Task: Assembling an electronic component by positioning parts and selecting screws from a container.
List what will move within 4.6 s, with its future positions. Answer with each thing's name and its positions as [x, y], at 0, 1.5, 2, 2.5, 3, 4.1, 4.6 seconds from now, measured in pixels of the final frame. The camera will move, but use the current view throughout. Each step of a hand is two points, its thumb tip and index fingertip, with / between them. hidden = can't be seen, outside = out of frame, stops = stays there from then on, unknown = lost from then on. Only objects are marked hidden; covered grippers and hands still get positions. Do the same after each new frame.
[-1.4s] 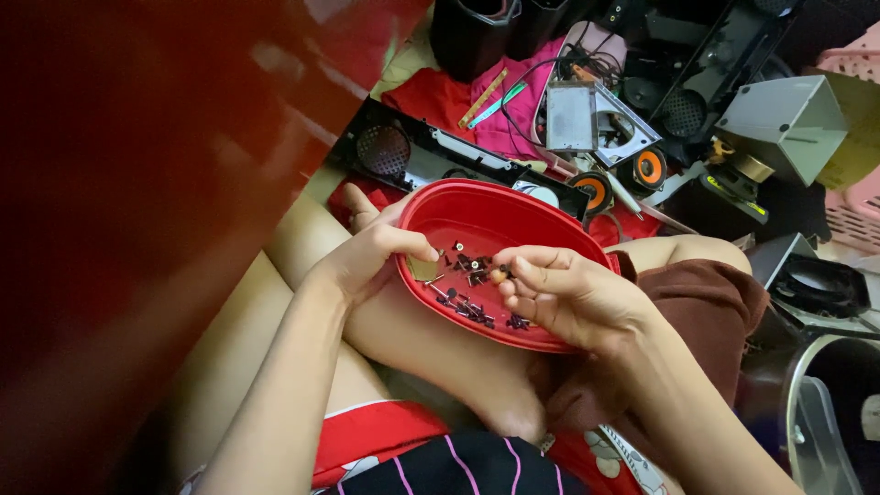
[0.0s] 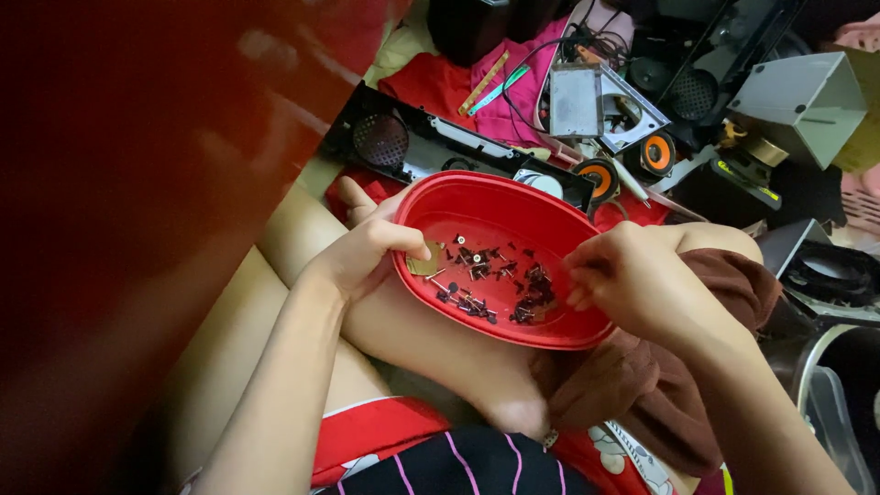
left hand: [444, 272]/[447, 180] [416, 251]/[460, 195] [415, 254]/[459, 197] [416, 256]/[459, 202] [418, 256]/[454, 199] [426, 258]/[416, 174] [427, 258]/[409, 166]
right hand: [587, 282]/[571, 289] [538, 289]/[535, 298] [534, 295]/[530, 293] [612, 249]/[602, 255] [542, 296]/[536, 301] [534, 300]/[531, 298] [530, 289]/[524, 280]

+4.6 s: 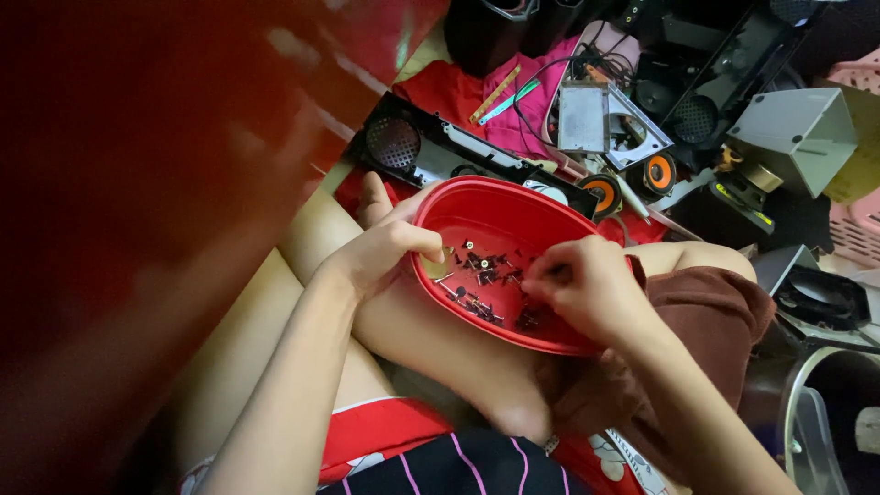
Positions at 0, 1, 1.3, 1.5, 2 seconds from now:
small bunch of black screws: hidden [555, 250] [557, 248] [554, 250] [536, 242]
left hand: [437, 257]/[419, 165] [454, 267]/[439, 174] [429, 253]/[468, 193] stops
right hand: [535, 292]/[530, 283] [545, 262]/[548, 227] [562, 260]/[554, 229] [559, 263]/[547, 230] [613, 223]/[534, 220]

